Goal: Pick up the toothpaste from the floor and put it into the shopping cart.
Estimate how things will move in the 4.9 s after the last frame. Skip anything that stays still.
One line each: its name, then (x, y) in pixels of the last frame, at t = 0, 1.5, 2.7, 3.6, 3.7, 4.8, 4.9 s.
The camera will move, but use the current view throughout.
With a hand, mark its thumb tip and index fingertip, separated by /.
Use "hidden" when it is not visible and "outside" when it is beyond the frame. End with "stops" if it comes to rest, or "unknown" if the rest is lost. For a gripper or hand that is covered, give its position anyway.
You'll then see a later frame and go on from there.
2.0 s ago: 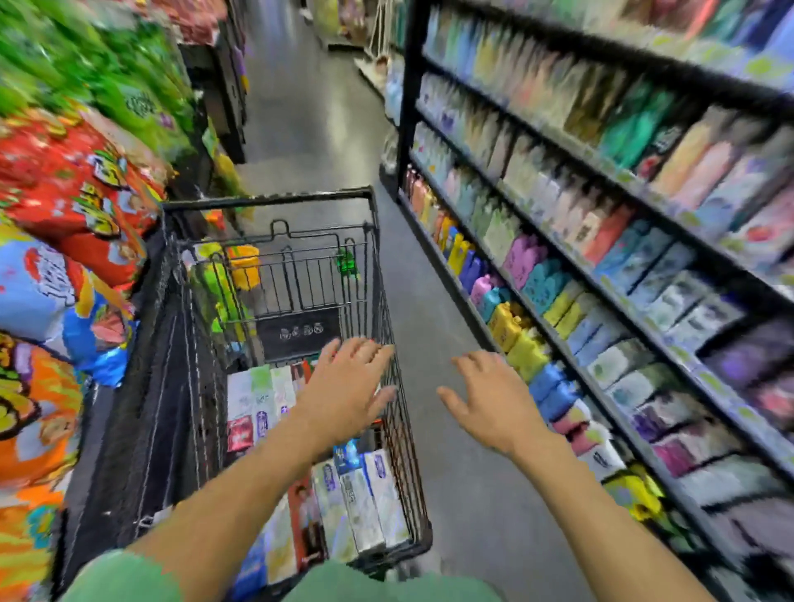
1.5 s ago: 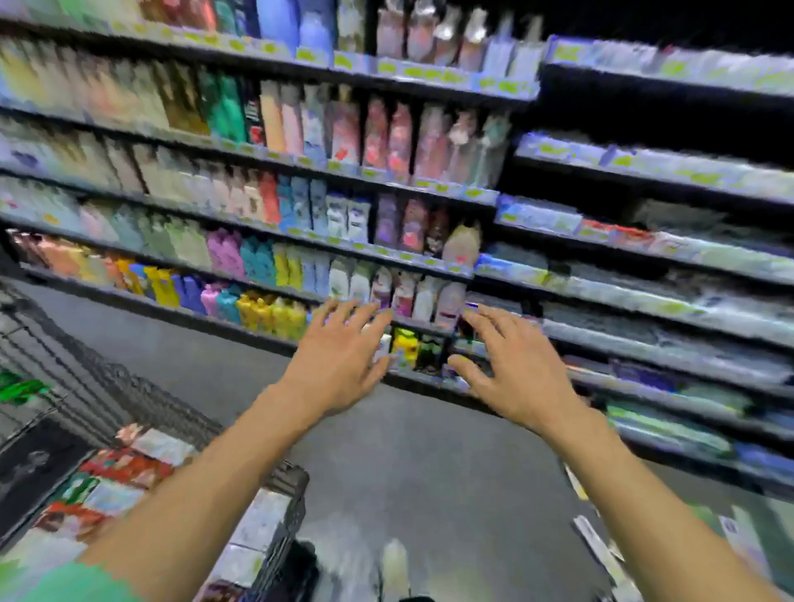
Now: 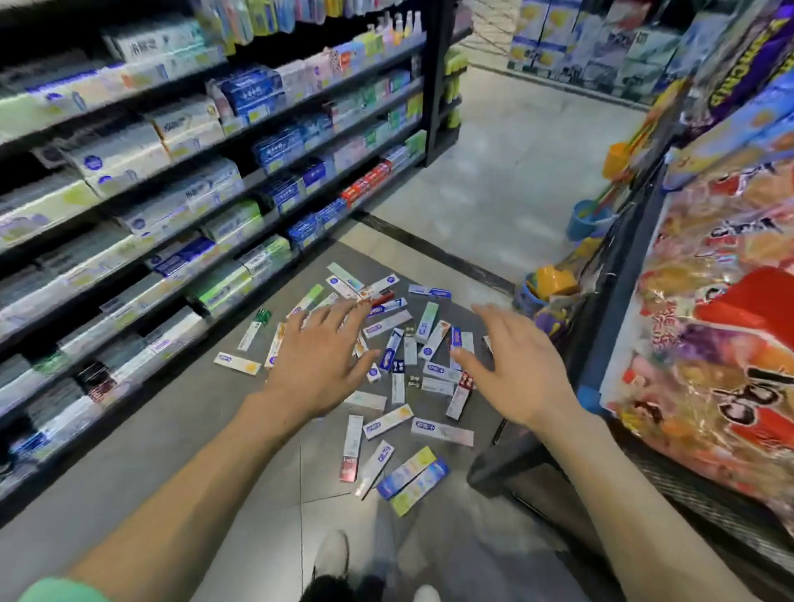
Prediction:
white Saky toothpaste box with orange fruit print: (373, 468) (373, 468) (375, 475) (187, 365) (64, 354) hidden hidden
blue and lime Crest toothpaste box: (421, 487) (421, 487) (420, 477) (311, 359) (242, 335) hidden hidden
left hand: (379, 348)/(364, 310) (381, 475)/(377, 460) (383, 469)/(372, 464) (268, 343)/(235, 315) (184, 326)/(150, 296) unknown
right hand: (454, 345)/(476, 306) (410, 479)/(431, 476) (417, 485)/(431, 485) (288, 378)/(327, 329) (215, 364)/(264, 302) unknown

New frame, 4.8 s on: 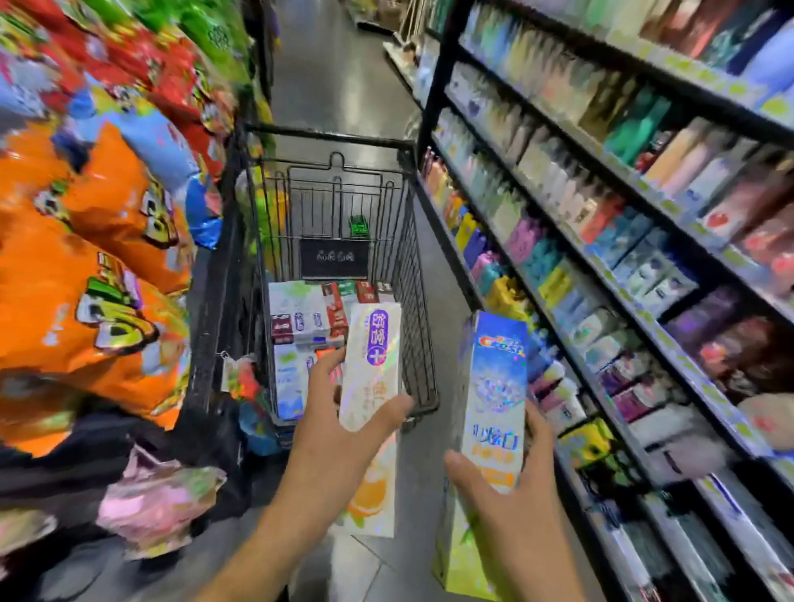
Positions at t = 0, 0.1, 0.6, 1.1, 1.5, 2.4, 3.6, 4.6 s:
white Saky toothpaste box with orange fruit print: (370, 416) (340, 388) (325, 308) (337, 337) (339, 332) (327, 337) (283, 297) (277, 298)
blue and lime Crest toothpaste box: (486, 447) (459, 419) (415, 357) (402, 380) (401, 391) stops
left hand: (410, 400)/(359, 351) (377, 371)/(331, 331) (344, 297)/(316, 284) (350, 337)/(332, 320) (351, 331)/(330, 317) (340, 334)/(318, 321) (291, 305)/(280, 294) (291, 315)/(290, 291)
right hand: (443, 471)/(502, 395) (414, 429)/(464, 365) (383, 343)/(408, 314) (387, 374)/(396, 357) (384, 382)/(393, 370) (365, 356)/(374, 342) (329, 316)/(333, 308) (335, 301)/(338, 289)

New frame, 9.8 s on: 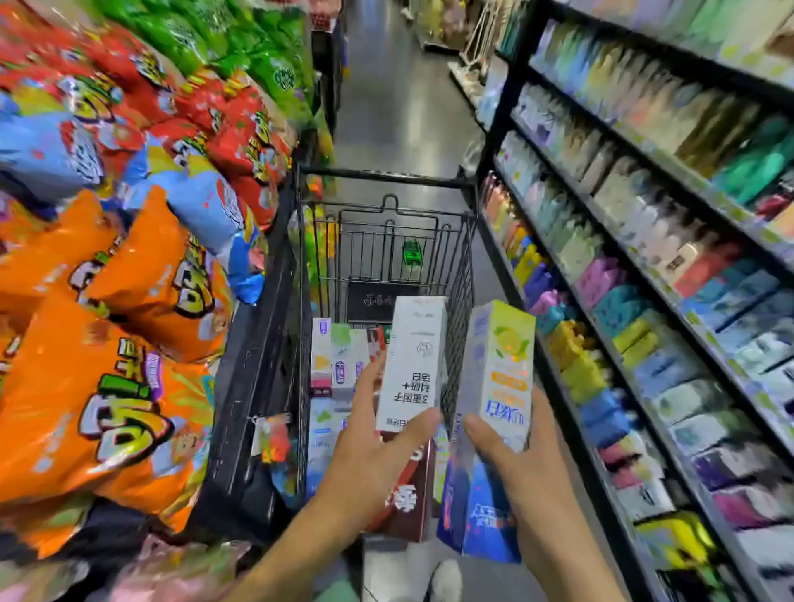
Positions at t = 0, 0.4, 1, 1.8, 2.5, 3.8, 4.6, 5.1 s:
white and dark red SP toothpaste box: (408, 416) (438, 321) (370, 322) (341, 336) (341, 334) hidden hidden hidden
blue and lime Crest toothpaste box: (489, 428) (496, 329) (410, 329) (370, 345) (360, 347) hidden hidden hidden
left hand: (441, 410)/(397, 352) (470, 316)/(413, 294) (380, 330)/(364, 329) (350, 343)/(331, 338) (345, 343)/(340, 342) unknown
right hand: (465, 423)/(494, 379) (479, 334)/(490, 298) (395, 332)/(405, 311) (360, 351)/(367, 336) (362, 343)/(369, 343) unknown

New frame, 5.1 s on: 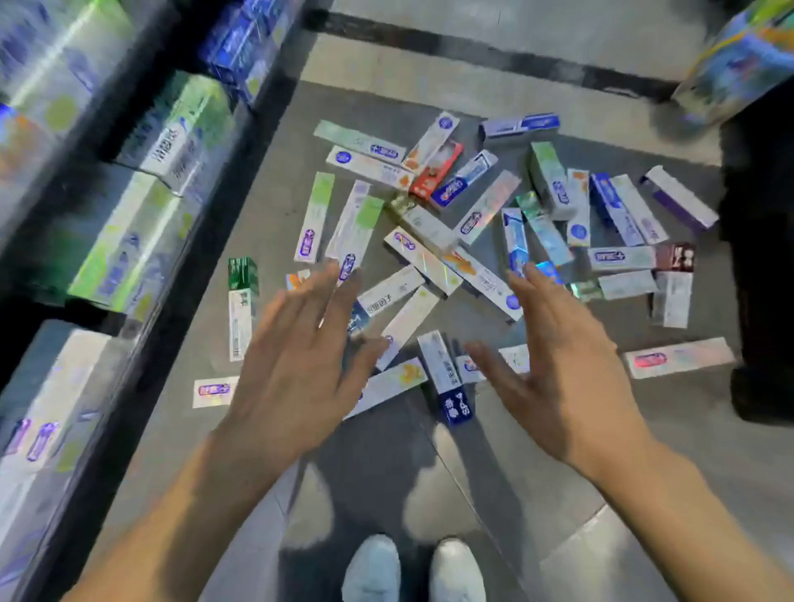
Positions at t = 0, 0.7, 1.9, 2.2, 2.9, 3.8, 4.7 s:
white Saky toothpaste box with orange fruit print: (385, 387) (385, 387) (377, 405) (377, 362) hidden hidden hidden
white and navy SP-4 toothpaste box: (444, 377) (444, 377) (424, 388) (447, 345) hidden hidden hidden
left hand: (377, 329)/(350, 276) (388, 395)/(371, 366) (398, 398)/(375, 381) (401, 341)/(369, 316) unknown
right hand: (472, 338)/(507, 276) (426, 389)/(448, 359) (419, 399)/(436, 396) (428, 368)/(458, 330) unknown

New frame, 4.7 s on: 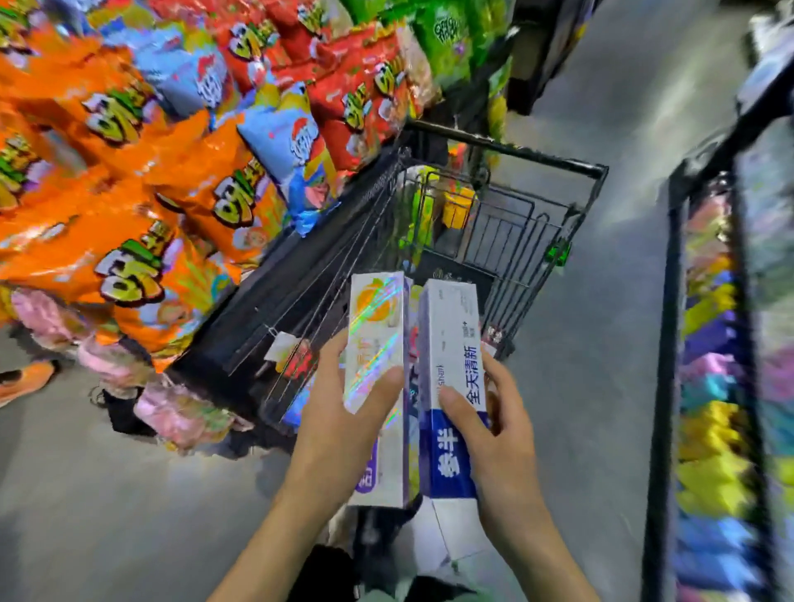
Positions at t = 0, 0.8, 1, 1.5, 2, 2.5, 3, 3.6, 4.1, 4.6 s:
white Saky toothpaste box with orange fruit print: (378, 389) (419, 310) (428, 314) (428, 321) (427, 322) hidden hidden hidden hidden hidden
white and navy SP-4 toothpaste box: (452, 389) (445, 316) (449, 325) (448, 332) (442, 329) hidden hidden hidden hidden hidden
left hand: (402, 370)/(374, 332) (429, 308)/(411, 307) (437, 314)/(419, 306) (432, 322)/(421, 310) (423, 325)/(420, 312) (381, 312)/(370, 304) (96, 584)/(47, 601) unknown
right hand: (444, 393)/(465, 352) (442, 317)/(457, 306) (448, 327)/(462, 318) (447, 332)/(461, 325) (442, 325)/(451, 329) (402, 304)/(412, 298) (174, 473)/(175, 441) outside outside outside

